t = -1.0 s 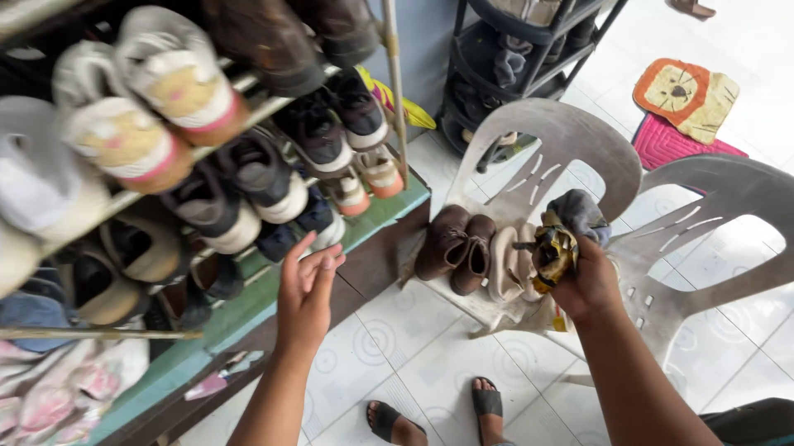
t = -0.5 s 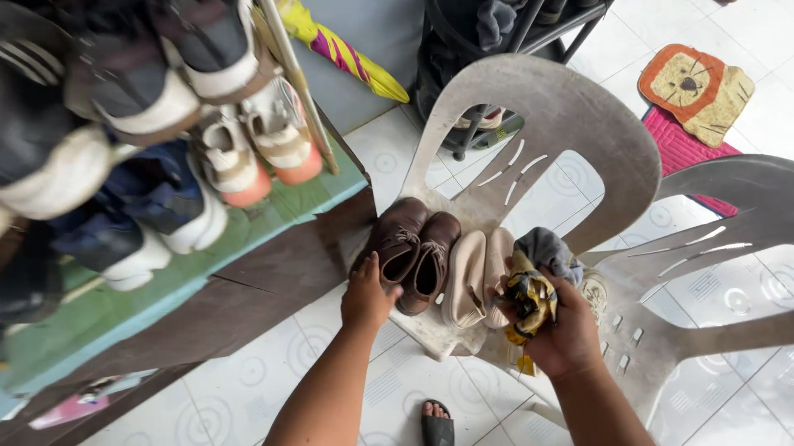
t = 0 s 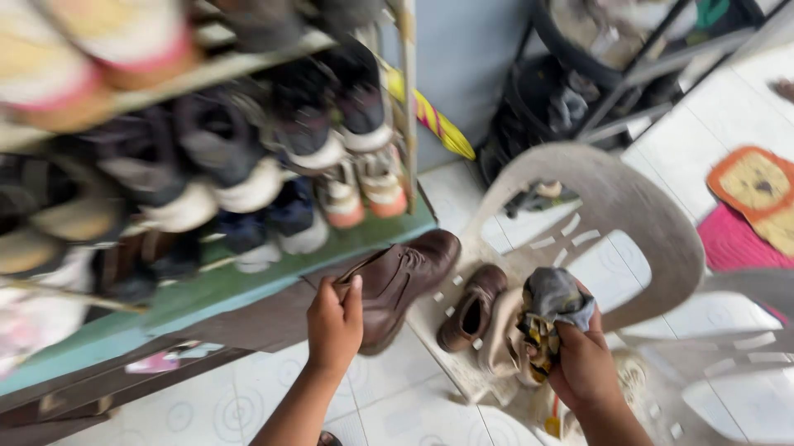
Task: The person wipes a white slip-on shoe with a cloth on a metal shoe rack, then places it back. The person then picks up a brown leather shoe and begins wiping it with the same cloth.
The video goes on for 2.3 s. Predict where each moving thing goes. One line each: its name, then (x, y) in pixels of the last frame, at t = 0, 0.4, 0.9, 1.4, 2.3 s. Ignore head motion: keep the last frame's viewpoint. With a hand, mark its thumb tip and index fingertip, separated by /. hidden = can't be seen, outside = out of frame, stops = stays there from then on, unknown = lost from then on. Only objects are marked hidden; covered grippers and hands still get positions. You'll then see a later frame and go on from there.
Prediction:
brown leather ankle boot: (395, 285) outside hidden hidden hidden
bunched grey and yellow patterned cloth: (548, 316) (251, 260) hidden hidden outside
left hand: (358, 282)/(348, 288) outside/(27, 243) unknown
right hand: (558, 324)/(558, 286) (233, 285)/(218, 175) unknown

